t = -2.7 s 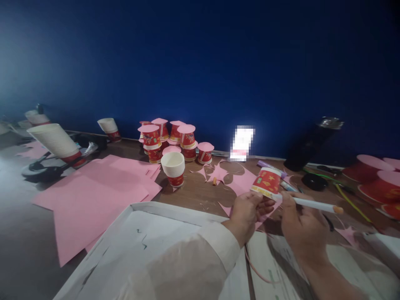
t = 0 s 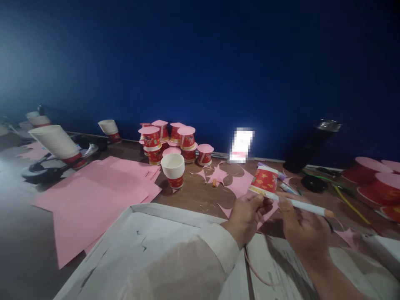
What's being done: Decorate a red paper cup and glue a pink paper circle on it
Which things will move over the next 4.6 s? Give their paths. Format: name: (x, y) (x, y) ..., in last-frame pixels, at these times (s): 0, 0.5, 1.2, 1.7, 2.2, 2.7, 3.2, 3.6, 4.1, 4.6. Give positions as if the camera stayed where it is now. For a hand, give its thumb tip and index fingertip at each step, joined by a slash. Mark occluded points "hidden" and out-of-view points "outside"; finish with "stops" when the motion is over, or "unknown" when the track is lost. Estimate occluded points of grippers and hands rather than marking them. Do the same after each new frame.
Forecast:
red paper cup with gold pattern: (265, 181) (265, 181) (265, 182) (265, 183) (265, 181) (265, 183) (265, 182) (265, 183) (270, 181) (274, 184)
white marker with orange end: (300, 205) (301, 205) (299, 204) (298, 204) (303, 203) (305, 203) (301, 203) (300, 204) (312, 203) (299, 198)
left hand: (269, 192)/(267, 196) (269, 193)/(267, 196) (269, 194)/(268, 196) (269, 193)/(267, 195) (266, 193)/(265, 194) (265, 192)/(266, 196) (266, 193)/(266, 196) (266, 193)/(265, 196) (263, 191)/(267, 195) (279, 197)/(278, 203)
right hand: (283, 199)/(277, 195) (282, 199)/(277, 194) (282, 199)/(278, 193) (282, 198)/(278, 191) (286, 198)/(283, 192) (285, 197)/(282, 191) (286, 198)/(281, 191) (282, 199)/(277, 192) (302, 191)/(300, 186) (296, 186)/(281, 188)

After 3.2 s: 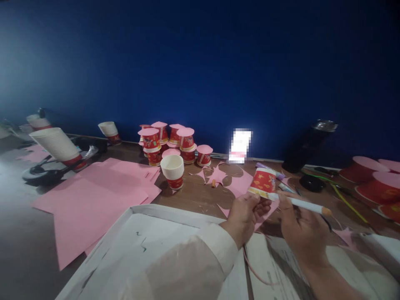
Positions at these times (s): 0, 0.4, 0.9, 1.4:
red paper cup with gold pattern: (263, 182) (264, 183) (268, 181) (272, 184)
white marker with orange end: (298, 203) (298, 204) (310, 202) (296, 198)
left hand: (264, 193)/(265, 196) (265, 193)/(264, 196) (262, 191)/(266, 195) (277, 197)/(276, 203)
right hand: (283, 198)/(279, 191) (280, 198)/(275, 192) (300, 191)/(298, 185) (293, 186)/(280, 188)

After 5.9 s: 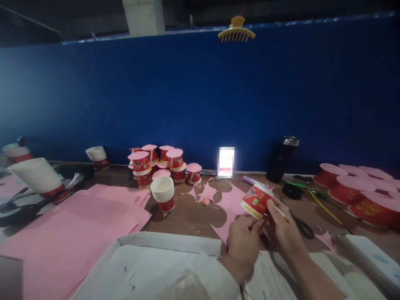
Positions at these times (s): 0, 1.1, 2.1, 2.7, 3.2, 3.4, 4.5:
red paper cup with gold pattern: (256, 202) (258, 202) (253, 201) (251, 199) (265, 209) (256, 213) (240, 205)
white marker with orange end: hidden (281, 212) (284, 209) (293, 208) (280, 208) (276, 208) (272, 221)
left hand: (262, 221)/(268, 229) (263, 225)/(271, 232) (257, 211)/(257, 212) (257, 214)/(258, 223) (271, 220)/(276, 213) (245, 201)/(267, 204) (229, 195)/(237, 196)

